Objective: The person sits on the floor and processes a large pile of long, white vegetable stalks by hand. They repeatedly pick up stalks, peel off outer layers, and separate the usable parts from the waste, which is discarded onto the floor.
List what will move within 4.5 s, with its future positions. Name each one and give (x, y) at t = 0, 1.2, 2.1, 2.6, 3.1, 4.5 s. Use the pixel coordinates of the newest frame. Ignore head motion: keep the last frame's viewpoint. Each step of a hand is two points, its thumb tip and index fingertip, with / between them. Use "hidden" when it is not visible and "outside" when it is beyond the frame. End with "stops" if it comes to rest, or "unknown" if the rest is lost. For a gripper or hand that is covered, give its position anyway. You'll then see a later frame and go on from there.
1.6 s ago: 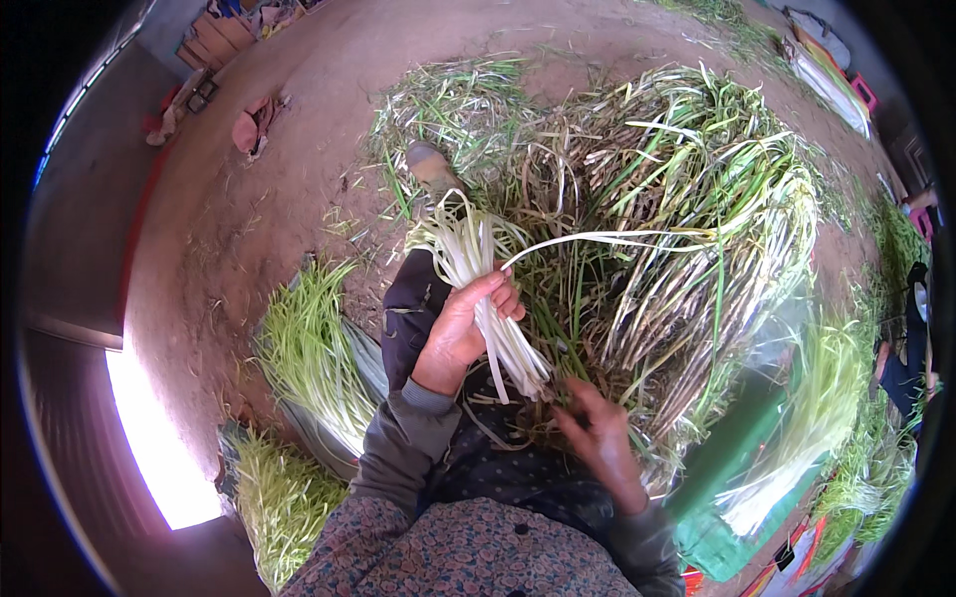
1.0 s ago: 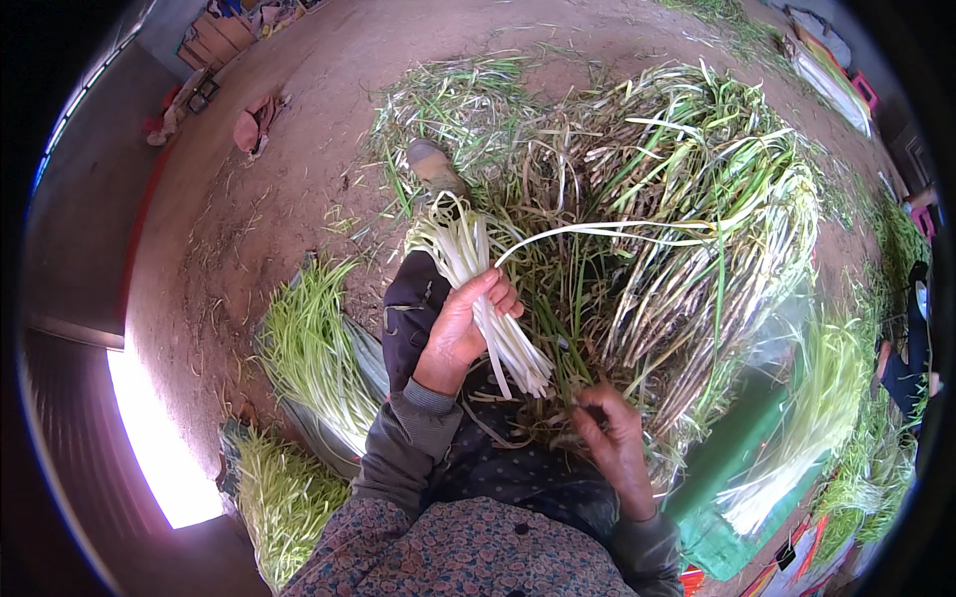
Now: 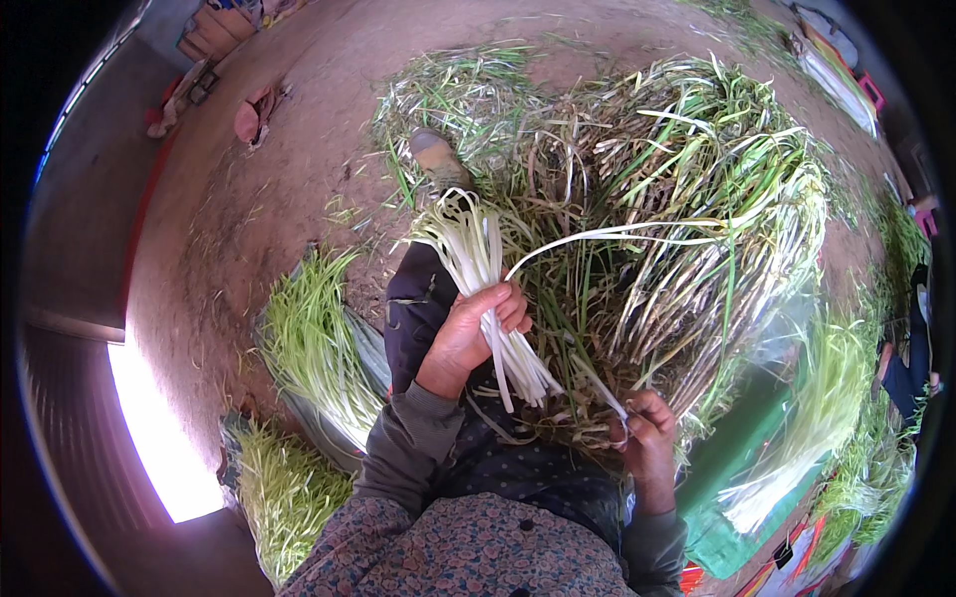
bundle of peeled white stalks: (482, 287) (533, 301) (460, 268) (453, 275) (486, 286) (501, 290)
long white vegetable stalk: hidden (601, 314) (492, 240) (473, 228) (489, 210) hidden
left hand: (507, 285)/(515, 286) (566, 340)/(564, 332) (491, 262)/(497, 265) (473, 256)/(480, 260) (523, 305)/(531, 302) (524, 308)/(534, 297)
right hand: (624, 413)/(626, 412) (530, 443)/(527, 425) (717, 441)/(721, 426) (595, 358)/(611, 322) (550, 374)/(543, 373) (553, 373)/(545, 372)

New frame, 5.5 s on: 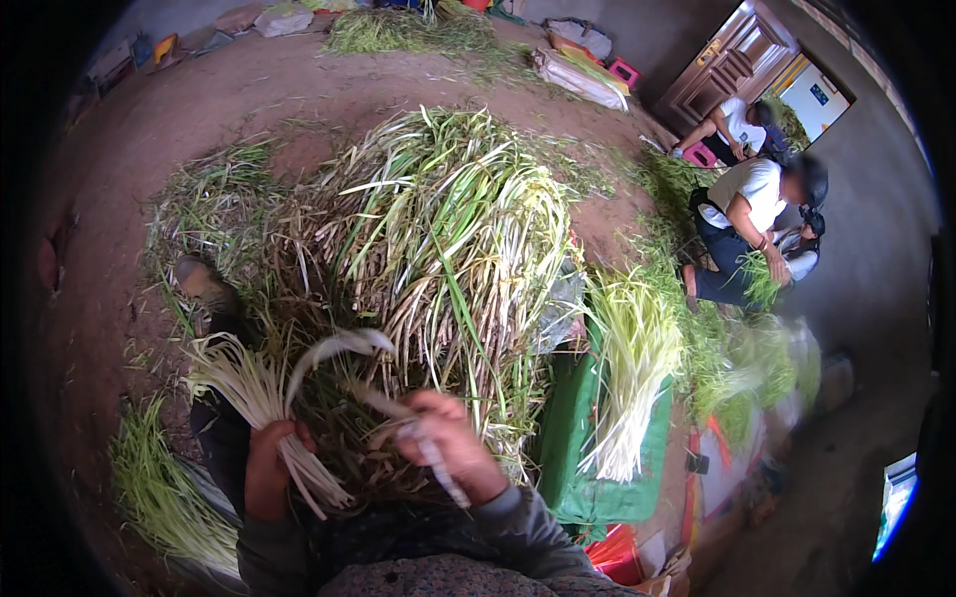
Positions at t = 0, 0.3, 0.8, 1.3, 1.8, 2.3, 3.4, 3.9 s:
bundle of peeled white stalks: (269, 413) (215, 431) (272, 407) (266, 409) (261, 408) (272, 396) (261, 399) (241, 407)
long white vegetable stalk: (306, 361) (186, 286) hidden hidden hidden hidden hidden hidden
long white vegetable stalk: hidden hidden hidden hidden (473, 310) (336, 314) (316, 320) (284, 298)
left hand: (285, 424)/(288, 411) (192, 399)/(201, 384) (291, 401)/(299, 393) (288, 407)/(296, 400) (283, 410)/(287, 403) (309, 404)/(315, 408) (285, 392)/(293, 395) (260, 393)/(269, 390)
right hand: (424, 417)/(409, 407) (468, 412)/(458, 401) (416, 325)/(415, 330) (438, 350)/(438, 358) (454, 369)/(454, 368) (352, 464)/(348, 445) (363, 423)/(360, 419) (347, 400)/(347, 389)

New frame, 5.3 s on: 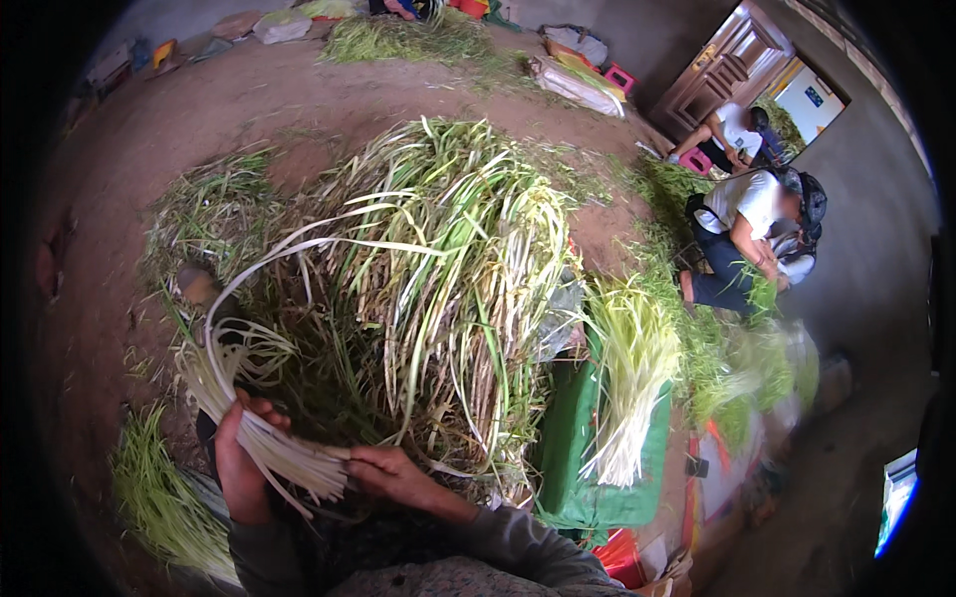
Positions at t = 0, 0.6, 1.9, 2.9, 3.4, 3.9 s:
bundle of peeled white stalks: (246, 425) (230, 381) (251, 383) (210, 422) (272, 396) (212, 399)
long white vegetable stalk: hidden hidden hidden (463, 324) (365, 291) (203, 298)
left hand: (230, 400)/(241, 394) (238, 368)/(245, 357) (277, 381)/(276, 373) (220, 401)/(225, 389) (312, 406)/(302, 388) (210, 370)/(220, 364)
right hand: (353, 467)/(344, 465) (444, 306)/(440, 312) (436, 435)/(431, 438) (451, 338)/(446, 343) (317, 384)/(315, 374) (345, 443)/(333, 433)

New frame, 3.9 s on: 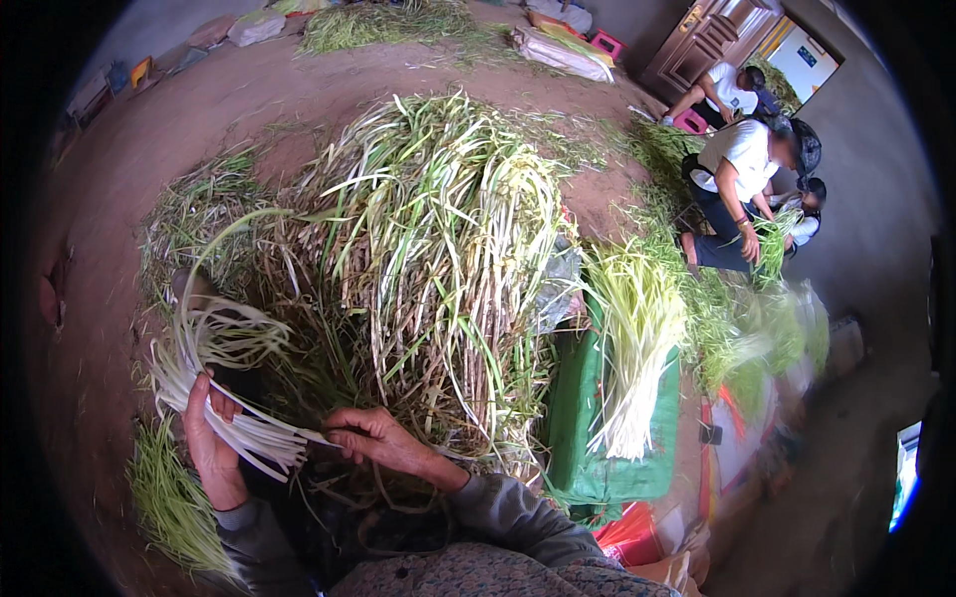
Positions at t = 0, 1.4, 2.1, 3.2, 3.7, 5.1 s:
bundle of peeled white stalks: (206, 403) (243, 434) (243, 446) (244, 477) (214, 474) (204, 482)
left hand: (200, 375)/(210, 368) (258, 438)/(268, 398) (262, 452)/(275, 445) (262, 485)/(274, 482) (220, 474)/(226, 472) (209, 494)/(220, 491)
right hand: (338, 432)/(326, 423) (319, 422)/(314, 402) (338, 396)/(337, 373) (305, 339)/(308, 341) (288, 394)/(282, 379) (263, 392)/(257, 380)

